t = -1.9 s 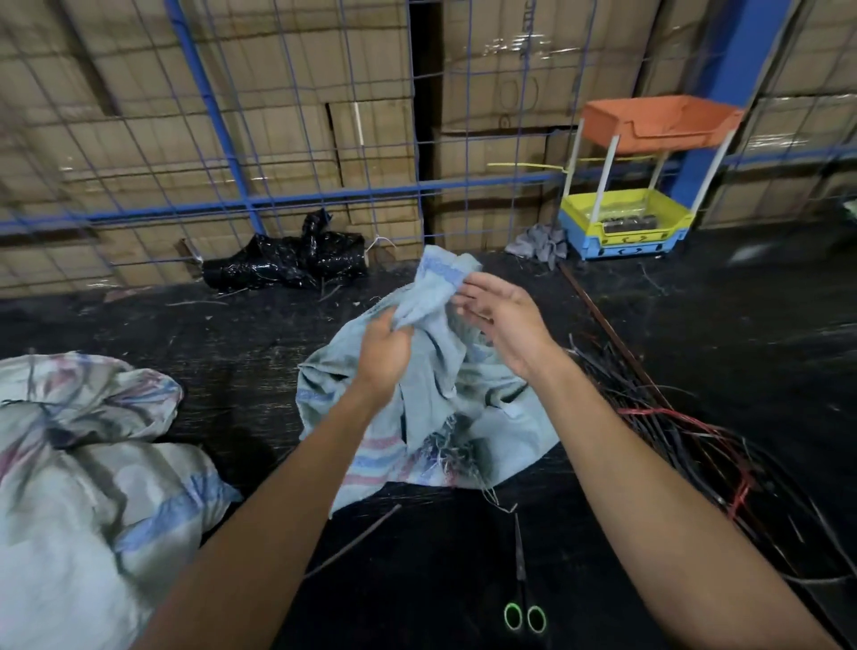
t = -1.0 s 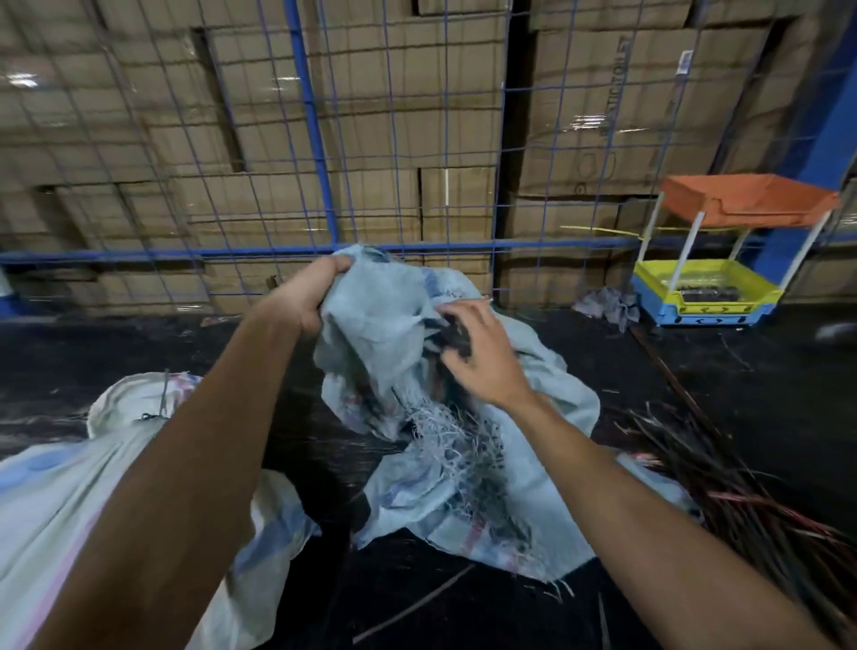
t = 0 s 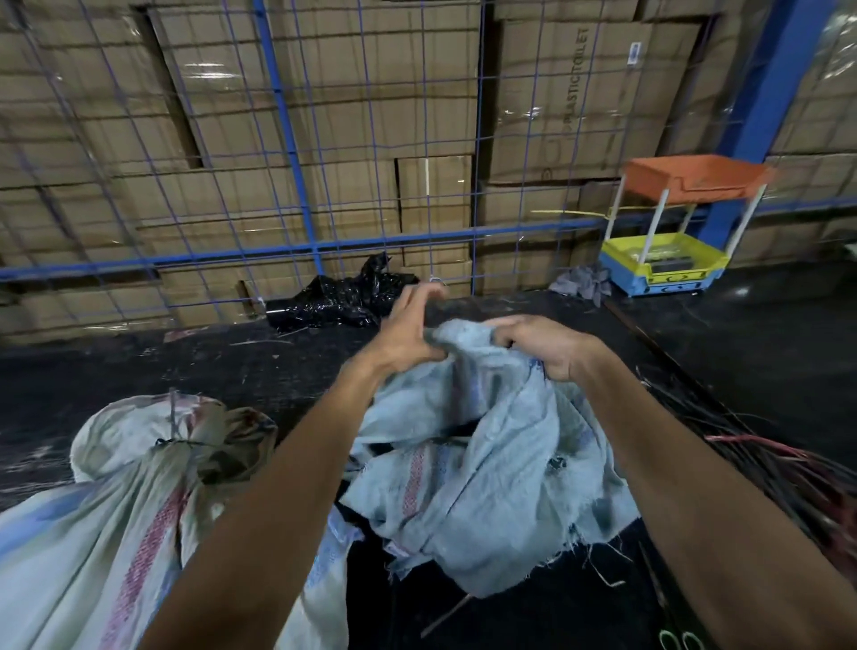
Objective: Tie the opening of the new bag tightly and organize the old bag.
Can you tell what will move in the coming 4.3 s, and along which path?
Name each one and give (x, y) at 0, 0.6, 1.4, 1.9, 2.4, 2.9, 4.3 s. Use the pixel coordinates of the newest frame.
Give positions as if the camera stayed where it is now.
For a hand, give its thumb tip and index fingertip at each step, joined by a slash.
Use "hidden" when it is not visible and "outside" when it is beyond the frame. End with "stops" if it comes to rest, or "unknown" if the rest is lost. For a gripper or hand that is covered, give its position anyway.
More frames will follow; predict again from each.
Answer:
light blue frayed woven sack: (482, 449) (497, 445) (533, 438) (513, 453) (499, 433) (485, 417) (489, 414)
left hand: (453, 356)/(456, 305) (523, 285)/(525, 258) (476, 439)/(490, 409) (471, 295)/(466, 297) (454, 343)/(449, 337) (342, 348)/(323, 367) (414, 234)/(425, 231)
right hand: (496, 351)/(465, 341) (496, 312)/(496, 305) (584, 258)/(558, 261) (475, 383)/(478, 378) (504, 343)/(504, 336) (590, 327)/(584, 315) (478, 329)/(482, 305)

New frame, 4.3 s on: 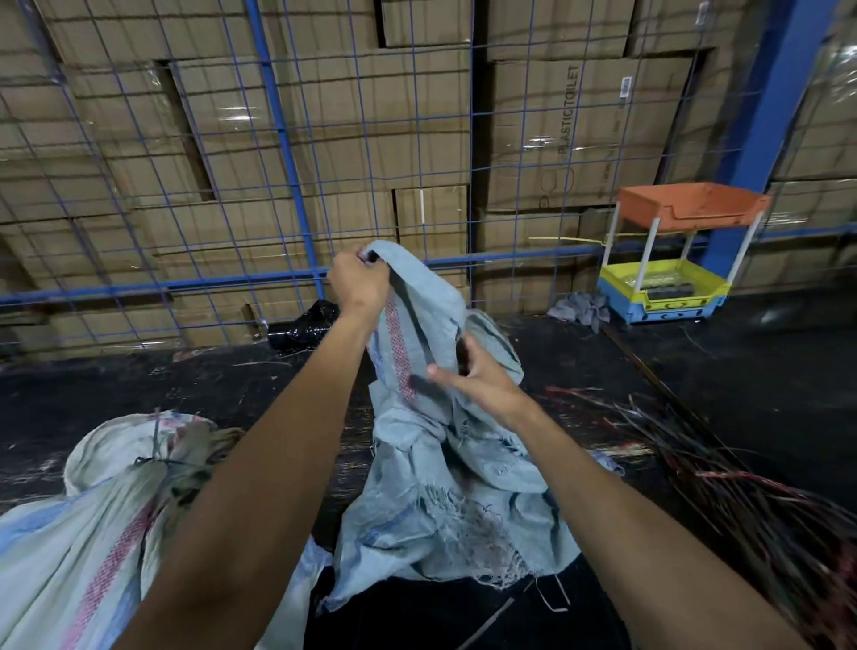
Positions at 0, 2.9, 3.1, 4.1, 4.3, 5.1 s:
light blue frayed woven sack: (442, 442) hidden (489, 378) (480, 407) (473, 435) (456, 435)

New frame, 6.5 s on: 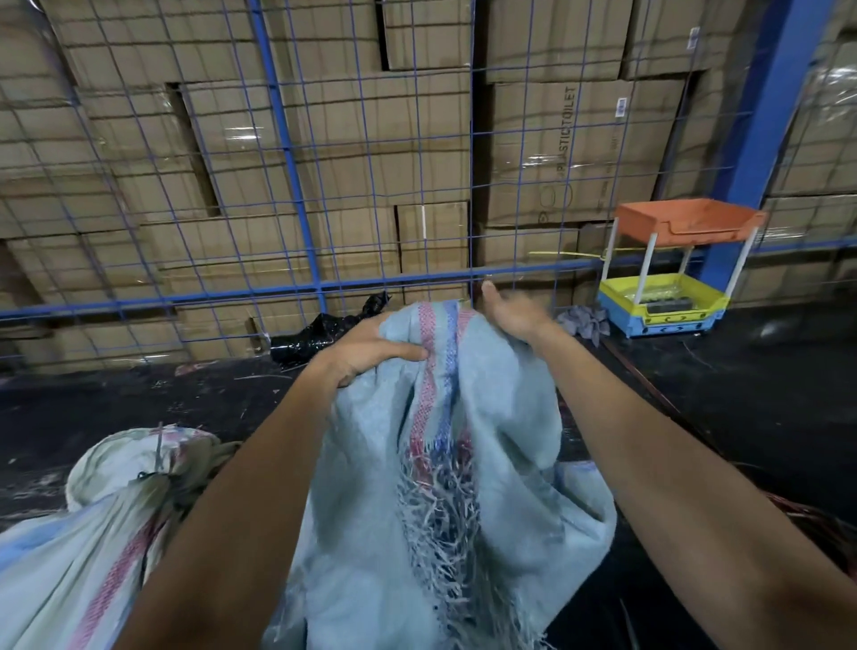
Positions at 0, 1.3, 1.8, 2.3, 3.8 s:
light blue frayed woven sack: (449, 469) (462, 463) (456, 471) (464, 463) (504, 383)
left hand: (429, 357)/(425, 322) (435, 311)/(422, 302) (429, 301)/(407, 277) (443, 353)/(412, 320) (424, 357)/(455, 392)
right hand: (479, 283)/(483, 309) (477, 282)/(483, 282) (487, 301)/(511, 306) (515, 316)/(496, 339) (532, 345)/(525, 346)

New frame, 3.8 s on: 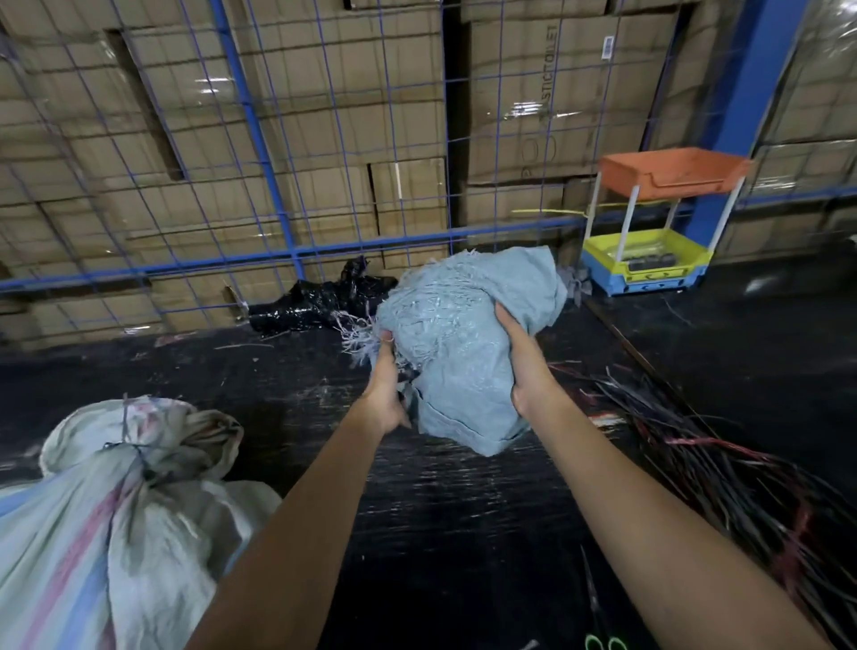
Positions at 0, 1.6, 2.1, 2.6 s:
light blue frayed woven sack: (462, 346) outside outside outside
left hand: (379, 321)/(418, 356) (494, 582)/(500, 574) unknown
right hand: (485, 305)/(484, 307) outside unknown

